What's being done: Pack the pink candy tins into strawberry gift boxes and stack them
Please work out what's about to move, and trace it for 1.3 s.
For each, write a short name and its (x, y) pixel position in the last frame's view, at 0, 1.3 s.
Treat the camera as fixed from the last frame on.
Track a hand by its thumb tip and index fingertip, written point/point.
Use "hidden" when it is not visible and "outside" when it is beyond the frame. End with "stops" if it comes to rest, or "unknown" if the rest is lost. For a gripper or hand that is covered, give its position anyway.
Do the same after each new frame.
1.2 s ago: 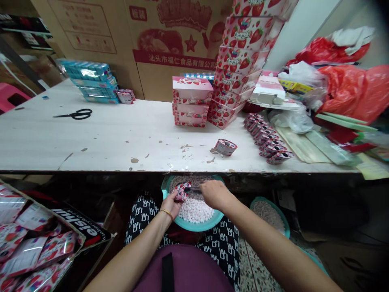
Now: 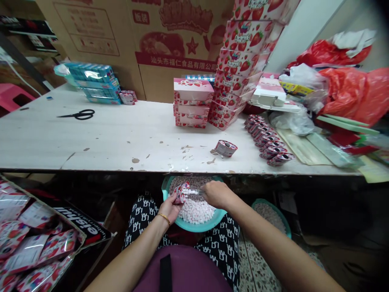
pink strawberry candy pouch: (181, 193) (210, 163)
metal candy scoop: (193, 192) (205, 201)
left hand: (177, 193)/(178, 191) (181, 182)/(185, 179)
right hand: (206, 194)/(205, 194) (211, 164)/(209, 156)

